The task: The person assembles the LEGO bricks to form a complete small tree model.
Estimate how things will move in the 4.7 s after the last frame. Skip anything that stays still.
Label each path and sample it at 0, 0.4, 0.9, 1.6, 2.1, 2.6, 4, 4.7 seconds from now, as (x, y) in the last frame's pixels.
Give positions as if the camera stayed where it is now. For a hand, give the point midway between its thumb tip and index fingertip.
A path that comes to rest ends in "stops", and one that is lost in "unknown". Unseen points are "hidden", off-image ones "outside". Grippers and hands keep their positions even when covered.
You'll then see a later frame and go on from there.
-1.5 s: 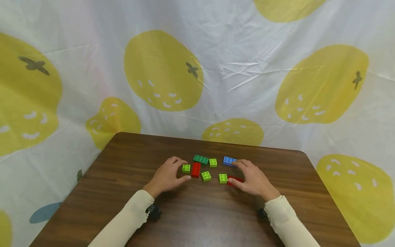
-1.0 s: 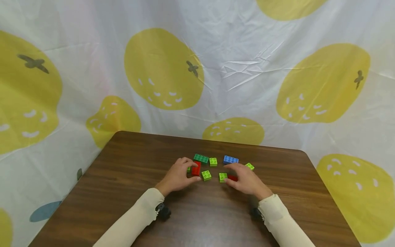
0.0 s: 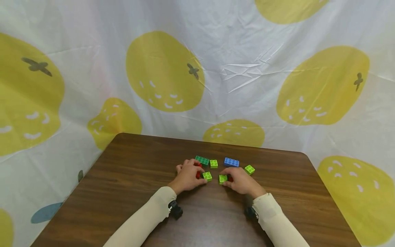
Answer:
small lime green square brick: (207, 176) (208, 177) (209, 177) (211, 193) (210, 198) stops
small lime green square brick: (223, 179) (222, 178) (221, 175) (217, 183) (214, 193) (211, 195) stops
left hand: (208, 174) (209, 174) (210, 174) (210, 189) (210, 193) (210, 194) (211, 192) (212, 191)
right hand: (222, 176) (221, 174) (220, 171) (216, 179) (214, 190) (211, 191) (212, 194) (213, 164)

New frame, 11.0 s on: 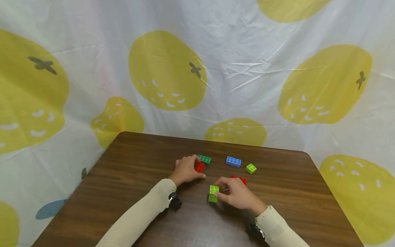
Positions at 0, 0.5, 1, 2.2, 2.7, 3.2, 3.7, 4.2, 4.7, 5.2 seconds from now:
long red brick: (199, 167) (200, 166) (199, 164) (206, 186) stops
long red brick: (239, 180) (239, 180) (239, 180) (239, 180) (239, 180) (239, 180) (239, 180) (237, 181) (235, 180) (230, 177)
left hand: (205, 166) (204, 163) (204, 162) (211, 183) stops
right hand: (215, 188) (215, 188) (215, 188) (215, 189) (214, 189) (214, 188) (224, 177) (232, 175) (232, 176) (225, 174)

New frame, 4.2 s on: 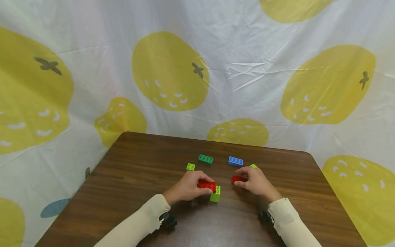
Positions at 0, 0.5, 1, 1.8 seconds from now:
long red brick: (239, 180) (238, 180) (233, 177) (225, 188)
right hand: (234, 175) (234, 176) (227, 174) (220, 186)

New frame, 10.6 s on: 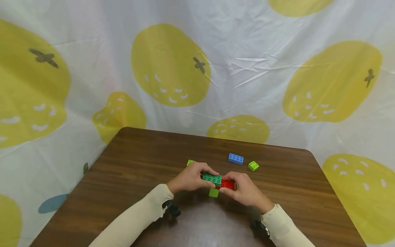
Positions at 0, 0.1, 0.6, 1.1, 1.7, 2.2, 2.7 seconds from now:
small lime green square brick: (254, 166) (254, 166) (254, 166) (254, 166) (254, 164) (245, 163) (235, 169)
right hand: (221, 182) (222, 181) (235, 166) (249, 158) (252, 161) (243, 160) (233, 167)

